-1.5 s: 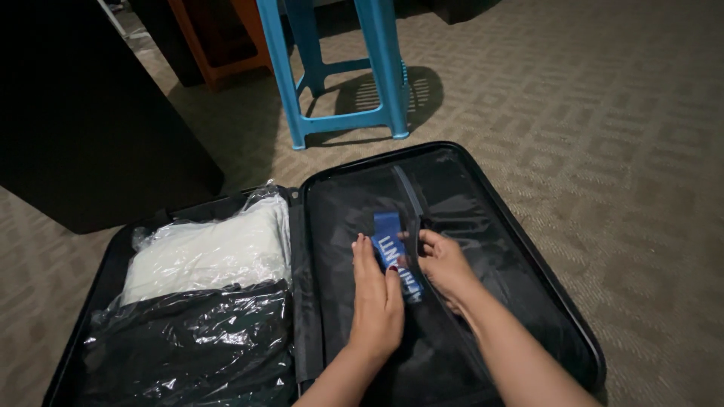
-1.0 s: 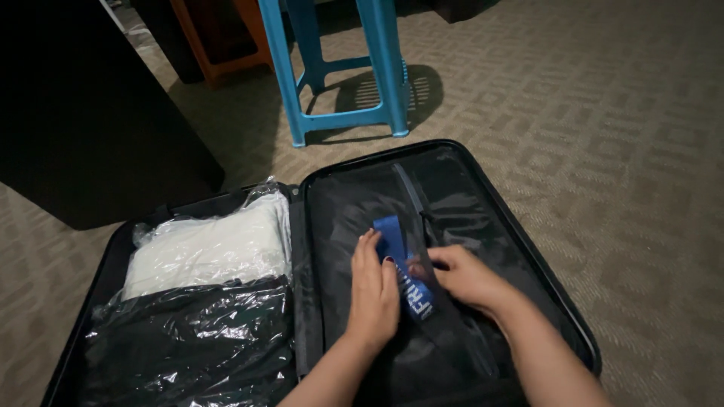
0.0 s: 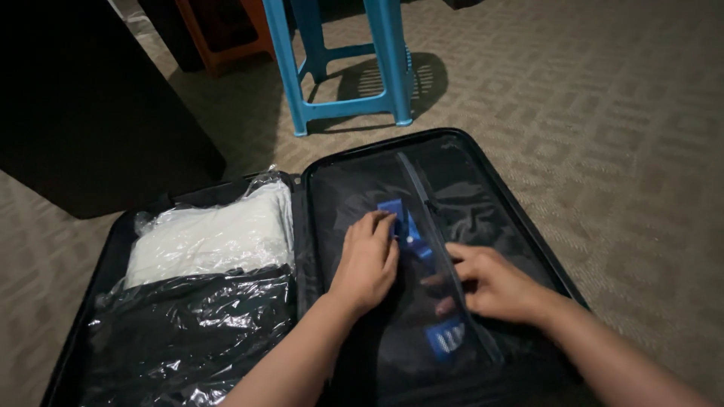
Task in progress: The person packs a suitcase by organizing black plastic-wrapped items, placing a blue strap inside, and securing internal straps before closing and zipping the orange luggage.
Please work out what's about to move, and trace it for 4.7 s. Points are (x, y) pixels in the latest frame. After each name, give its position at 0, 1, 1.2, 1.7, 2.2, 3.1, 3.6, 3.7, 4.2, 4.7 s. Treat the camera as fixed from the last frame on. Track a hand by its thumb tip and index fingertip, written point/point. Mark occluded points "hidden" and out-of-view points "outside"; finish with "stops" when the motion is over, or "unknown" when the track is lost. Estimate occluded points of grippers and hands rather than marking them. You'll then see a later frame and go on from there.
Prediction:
blue strap with white snaps: (428, 271) (408, 276) (413, 288) (411, 287) (407, 276) (400, 265) stops
left hand: (396, 243)/(393, 215) (383, 245)/(396, 203) (396, 250)/(400, 212) (385, 248)/(379, 206) (387, 237)/(378, 199) (425, 243)/(412, 200) (427, 246)/(414, 207) (431, 258)/(415, 218) (453, 329)/(433, 279) (427, 388)/(432, 343)
right hand: (444, 320)/(427, 292) (405, 297)/(395, 249) (427, 341)/(404, 265) (419, 335)/(401, 268) (397, 278)/(388, 223) (432, 217)/(437, 211) (465, 290)/(464, 277) (479, 313)/(479, 301) (502, 360)/(495, 356) (506, 355)/(495, 355)

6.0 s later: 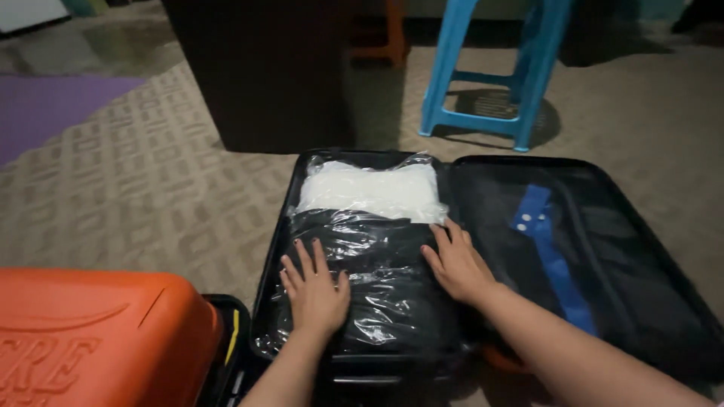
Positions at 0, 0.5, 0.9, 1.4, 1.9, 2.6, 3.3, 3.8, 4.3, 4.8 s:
black strap with buckle socket: hidden hidden hidden hidden hidden hidden outside (397, 380) (377, 284) (365, 254)
left hand: (343, 270)/(312, 241) (349, 260)/(315, 226) (349, 239)/(325, 207) (337, 228)/(322, 231) (332, 221)/(315, 238) (326, 255)/(316, 232) (332, 307)/(321, 279) (381, 341)/(386, 355) (373, 315)/(377, 287) (363, 260)/(360, 236)
right hand: (428, 250)/(434, 226) (413, 259)/(434, 228) (423, 237)/(431, 219) (421, 234)/(426, 233) (418, 230)/(430, 236) (423, 399)/(355, 336) (408, 396)/(381, 331) (398, 377)/(391, 354) (413, 284)/(399, 271) (384, 258)/(378, 252)

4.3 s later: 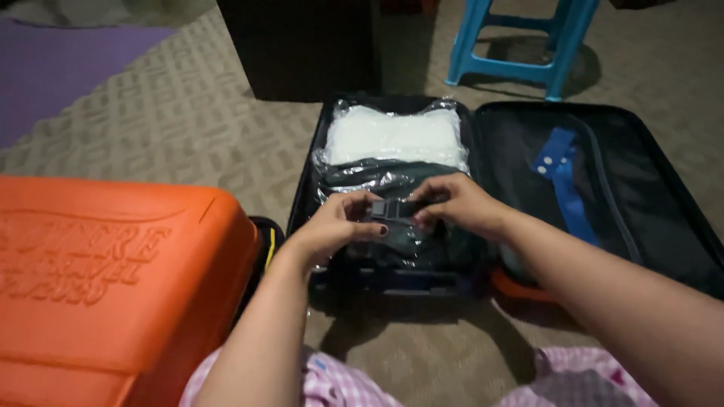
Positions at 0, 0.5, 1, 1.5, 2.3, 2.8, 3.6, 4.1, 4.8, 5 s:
black strap with buckle socket: (389, 210) (381, 190) (381, 184) (384, 180) (396, 149) stops
black strap with buckle prong: hidden hidden hidden hidden (416, 91) (416, 91) (406, 90) (381, 112) (393, 119) (394, 120)
left hand: (384, 234)/(389, 213) (380, 195)/(378, 174) (372, 189)/(359, 166) (378, 187)/(369, 168) (390, 140)/(383, 143) (386, 149)/(379, 151) (383, 150)/(380, 148) stops
right hand: (423, 214)/(411, 203) (399, 194)/(394, 190) (385, 189)/(382, 183) (384, 168)/(390, 174) (392, 138)/(398, 142) (396, 111)/(406, 120) (404, 92)/(410, 82) (386, 123)/(382, 106) (395, 118)/(391, 119) (395, 122)/(390, 123)

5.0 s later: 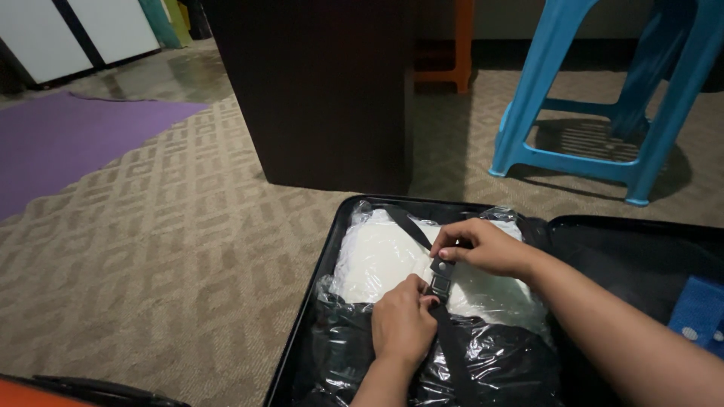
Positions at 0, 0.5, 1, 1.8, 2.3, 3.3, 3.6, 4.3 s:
black strap with buckle socket: (439, 301) (439, 301) (439, 302) (438, 305) (437, 307) (437, 316) (439, 322) (439, 331)
black strap with buckle prong: (442, 265) (444, 266) (445, 269) (441, 277) (440, 279) (438, 287) (438, 288) (438, 300)
left hand: (430, 298)/(424, 296) (429, 299)/(425, 296) (431, 298)/(424, 297) (428, 297)/(424, 296) (423, 302)/(422, 298) (420, 306)/(421, 300) (421, 315)/(423, 302) (417, 333)/(424, 290)
right hand: (440, 257)/(434, 257) (442, 258)/(434, 260) (441, 263)/(435, 263) (442, 272)/(431, 272) (442, 274)/(431, 275) (441, 279)/(435, 276) (439, 282)/(437, 272) (441, 334)/(434, 293)

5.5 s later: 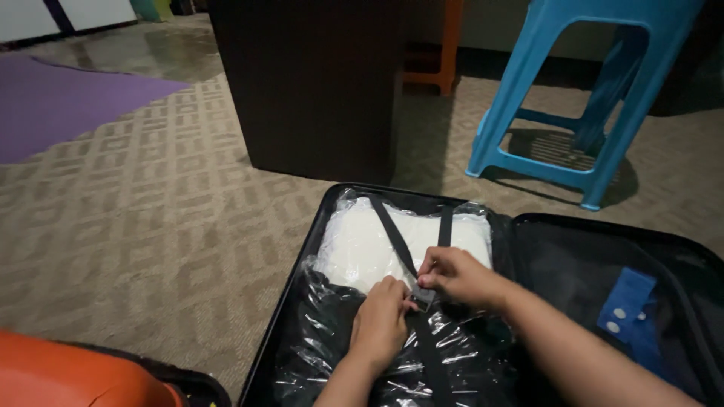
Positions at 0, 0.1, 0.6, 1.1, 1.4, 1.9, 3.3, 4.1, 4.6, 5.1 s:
black strap with buckle socket: (420, 315) (415, 313) (411, 319) (406, 340) (407, 349) (422, 359) (418, 330) (407, 349) (413, 401) (413, 401)
black strap with buckle prong: (423, 288) (417, 289) (412, 290) (405, 308) (407, 319) (424, 328) (411, 285) (401, 258) stops
left hand: (407, 303)/(406, 301) (399, 308)/(402, 299) (404, 315)/(400, 292) (404, 331)/(413, 333) (401, 339)/(413, 346) (420, 353)/(431, 363) (403, 321)/(400, 296) (390, 343)/(398, 327) (409, 319)/(384, 306) (456, 326)/(451, 303)
right hand: (422, 281)/(423, 279) (416, 282)/(419, 279) (412, 282)/(411, 276) (404, 302)/(404, 299) (405, 313)/(407, 310) (425, 316)/(425, 310) (417, 296)/(404, 280) (409, 283)/(394, 245) (473, 252)/(479, 225) outside

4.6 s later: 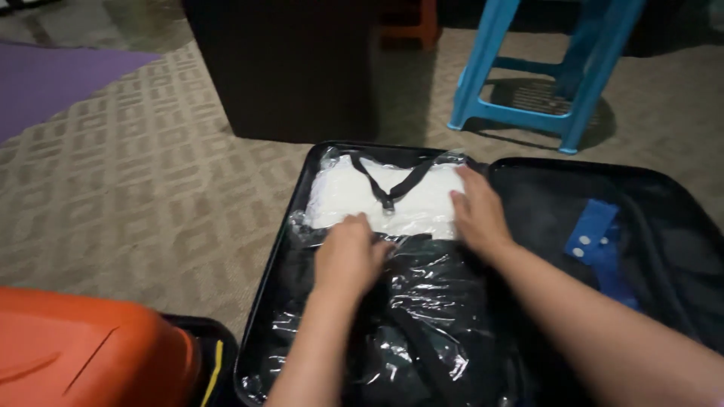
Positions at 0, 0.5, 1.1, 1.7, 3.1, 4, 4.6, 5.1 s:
orange suitcase with black lining: (498, 283) (498, 283) (508, 281) (522, 273) (692, 291) (572, 296) (408, 247) (400, 267)
left hand: (393, 254)/(370, 245) (435, 256)/(430, 236) outside outside outside (640, 156)/(712, 122) (314, 186)/(343, 168) (309, 233)/(318, 249)
right hand: (453, 195)/(458, 170) (715, 283)/outside outside/(709, 314) outside/(704, 381) outside outside (385, 177)/(447, 108) (294, 279)/(350, 210)

